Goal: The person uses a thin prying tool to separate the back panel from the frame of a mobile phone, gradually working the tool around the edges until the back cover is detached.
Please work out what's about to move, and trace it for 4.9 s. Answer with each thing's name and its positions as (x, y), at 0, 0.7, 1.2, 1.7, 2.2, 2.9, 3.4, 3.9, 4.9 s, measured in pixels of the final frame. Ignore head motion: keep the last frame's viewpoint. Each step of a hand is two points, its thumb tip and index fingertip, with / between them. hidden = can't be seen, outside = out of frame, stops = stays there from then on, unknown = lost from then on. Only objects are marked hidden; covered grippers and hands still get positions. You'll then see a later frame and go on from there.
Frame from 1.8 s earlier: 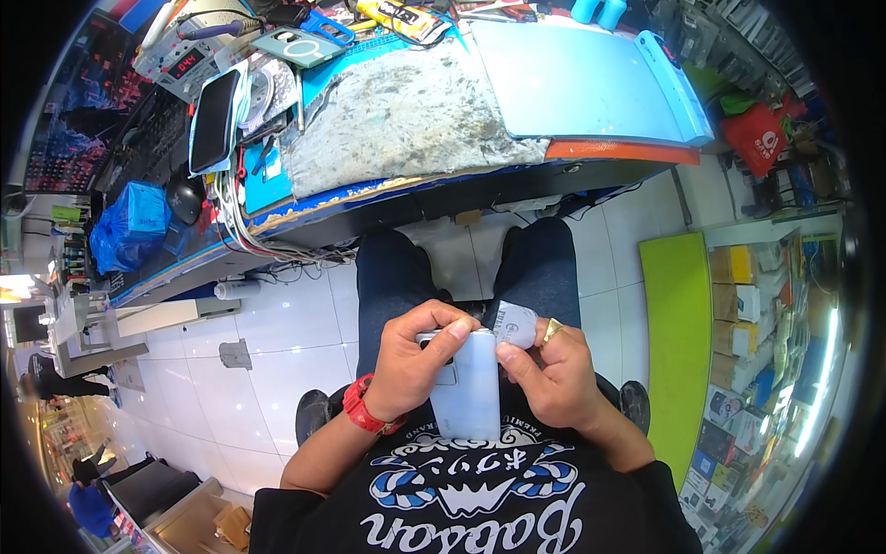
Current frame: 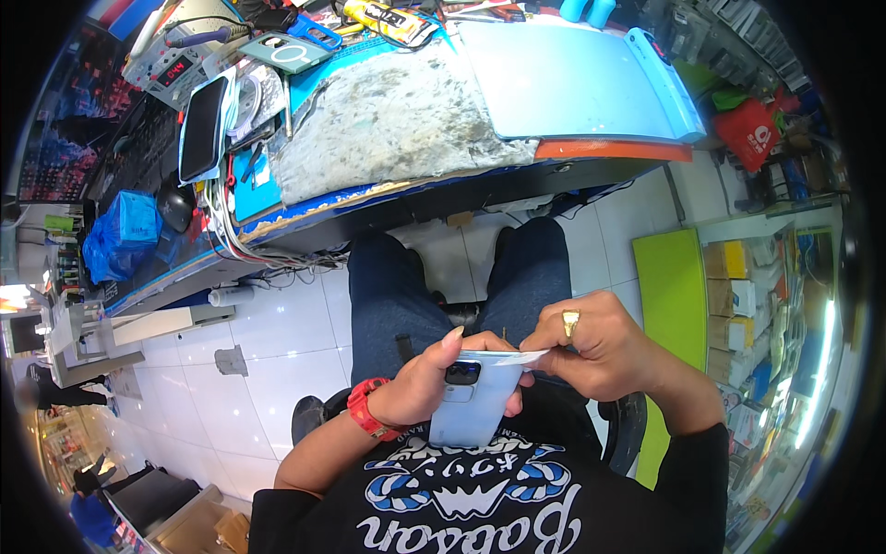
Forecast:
smartphone body: (473, 399) (491, 388) (459, 353) (413, 327) (409, 320) (356, 136) (344, 127) stops
pale blue phone back cover: (473, 400) (491, 388) (459, 352) (413, 324) (409, 317) (356, 125) (344, 118) stops
thin plastic prying card: (521, 357) (523, 319) (529, 276) (505, 283) (504, 282) (458, 140) (445, 137) (428, 135) (426, 130)
left hand: (450, 322)/(524, 363) (475, 329)/(539, 341) (362, 357)/(426, 285) (440, 362)/(348, 261) (439, 352)/(342, 255) (352, 135)/(334, 102) (342, 120)/(338, 109) (341, 125)/(331, 111) (357, 130)/(334, 110)
right hand: (533, 361)/(529, 355) (536, 340)/(539, 333) (532, 293)/(523, 299) (500, 298)/(486, 298) (498, 296)/(483, 297) (464, 137)/(442, 142) (467, 150)/(462, 138) (454, 148)/(451, 140) (443, 147)/(440, 133)

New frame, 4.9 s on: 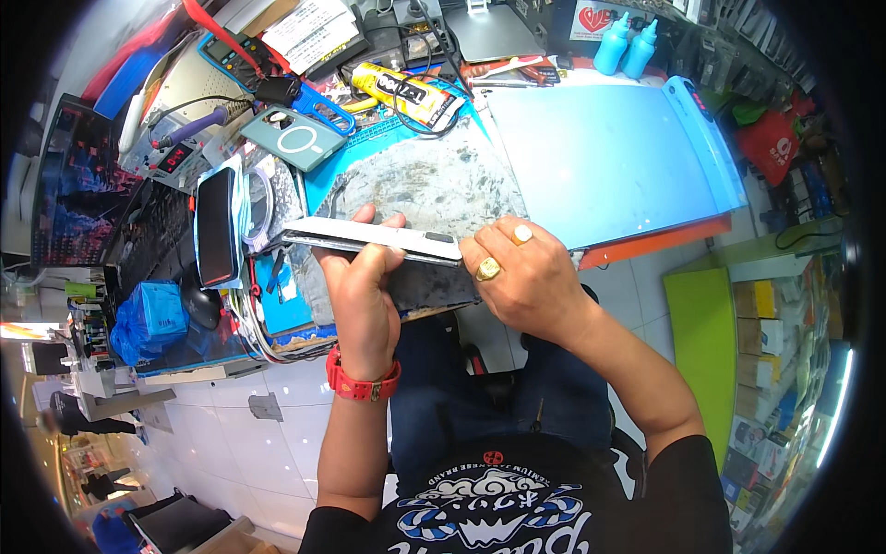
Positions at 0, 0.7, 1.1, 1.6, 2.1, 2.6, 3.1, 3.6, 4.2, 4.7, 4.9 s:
thin plastic prying card: (460, 247) (462, 256) (462, 254) (463, 252) (466, 261) (468, 272) hidden hidden hidden (465, 257) hidden
left hand: (384, 248)/(355, 214) (383, 250)/(347, 214) (385, 251)/(343, 211) (384, 253)/(339, 211) (385, 252)/(334, 210) (386, 253)/(335, 210) (382, 252)/(343, 212) (381, 249)/(353, 215) (385, 250)/(336, 209) stops
right hand: (479, 264)/(476, 250) (484, 271)/(480, 252) (478, 270)/(474, 252) (484, 274)/(478, 257) (492, 274)/(481, 252) (495, 281)/(481, 257) (474, 267)/(472, 247) (475, 271)/(473, 255) (476, 266)/(473, 253) stops

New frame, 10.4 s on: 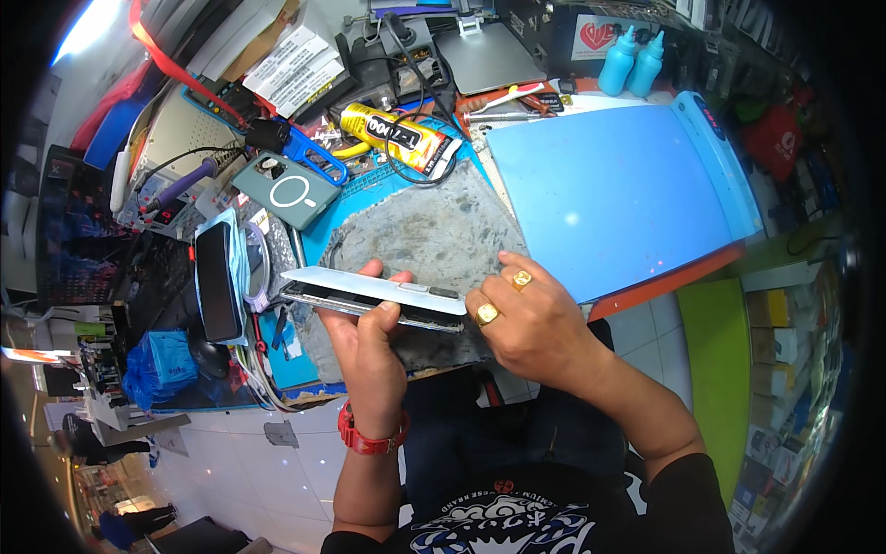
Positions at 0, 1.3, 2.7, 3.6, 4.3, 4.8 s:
smartphone body: (372, 307) (367, 310) (367, 308) (471, 503) (482, 525) (478, 521)
pale blue phone back cover: (374, 288) (369, 290) (369, 286) (472, 509) (482, 529) (479, 525)
thin plastic prying card: hidden hidden hidden (538, 440) (532, 499) (524, 511)
left hand: (384, 306)/(332, 264) (374, 305)/(329, 262) (369, 299)/(340, 263) (464, 527)/(494, 467) (473, 541)/(495, 499) (466, 539)/(481, 497)
right hand: (484, 319)/(483, 310) (481, 320)/(477, 309) (480, 319)/(479, 308) (533, 451)/(526, 443) (527, 507)/(525, 496) (517, 520)/(519, 515)

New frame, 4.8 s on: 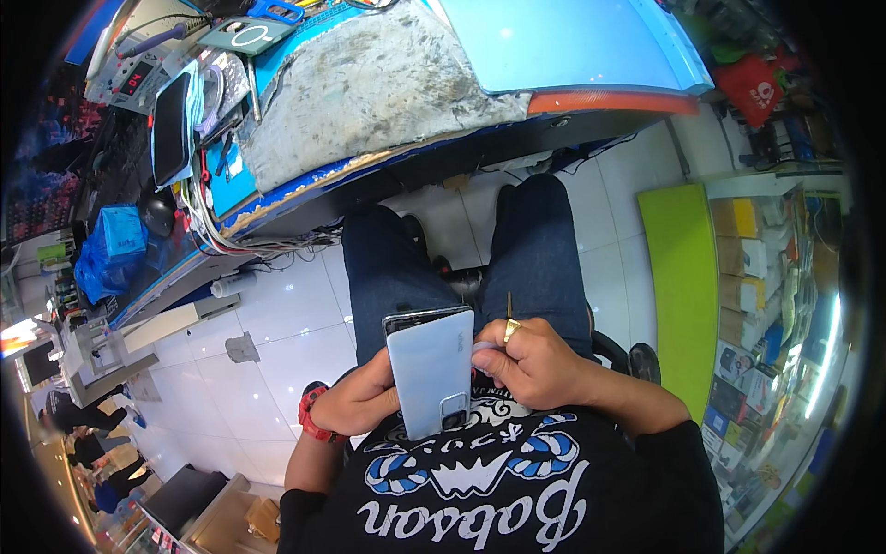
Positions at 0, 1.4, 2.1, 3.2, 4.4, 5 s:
smartphone body: (431, 370) (432, 378) (424, 371) (418, 315) (405, 353) (482, 342)
pale blue phone back cover: (432, 375) (432, 383) (423, 375) (459, 306) (440, 331) (500, 327)
thin plastic prying card: (483, 350) (481, 388) hidden hidden (482, 324) hidden
left hand: (418, 394)/(432, 340) (415, 395)/(430, 346) (406, 390)/(421, 340) (453, 336)/(412, 270) (483, 368)/(402, 283) (449, 443)/(430, 273)
right hand: (476, 361)/(478, 358) (477, 393)/(478, 392) (478, 418)/(488, 410) (458, 376)/(458, 296) (471, 349)/(475, 299) (490, 315)/(500, 287)

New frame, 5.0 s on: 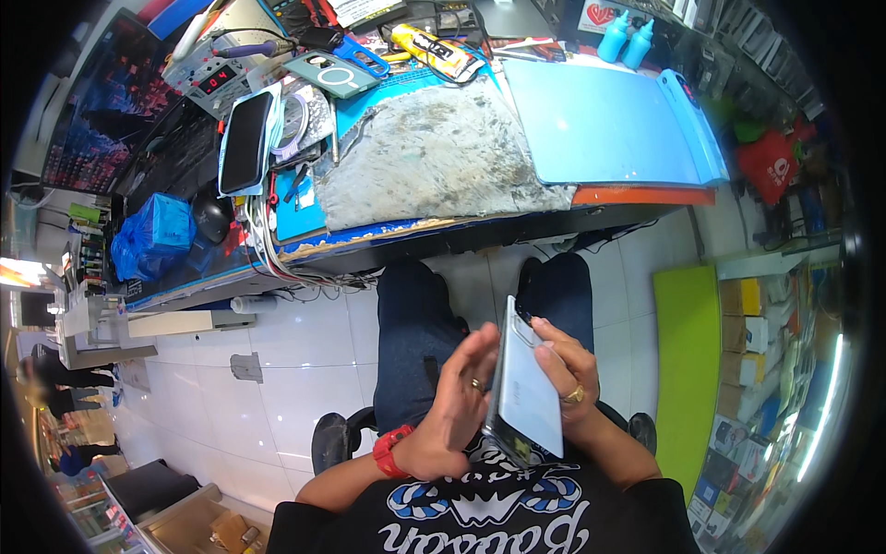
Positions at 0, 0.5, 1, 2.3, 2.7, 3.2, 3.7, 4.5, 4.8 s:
smartphone body: (512, 392) (531, 398) (530, 401) (502, 416) (503, 411) (500, 415) stops
pale blue phone back cover: (529, 381) (553, 388) (554, 391) (568, 398) (592, 359) (599, 303) (601, 296) (585, 278) (576, 276)
left hand: (477, 473)/(476, 330) (514, 410)/(513, 310) (511, 419)/(514, 309) (478, 431)/(521, 321) (476, 424)/(528, 328) (494, 394)/(537, 341) (482, 342)/(538, 348) (455, 324)/(542, 345) (448, 322)/(542, 344)
right hand: (518, 372)/(533, 348) (521, 378)/(548, 362) (535, 369)/(552, 361) (536, 385)/(563, 361) (575, 363)/(583, 343) (581, 349)/(589, 330) (584, 345)/(589, 323) (586, 320)/(585, 300) (587, 309)/(582, 292)

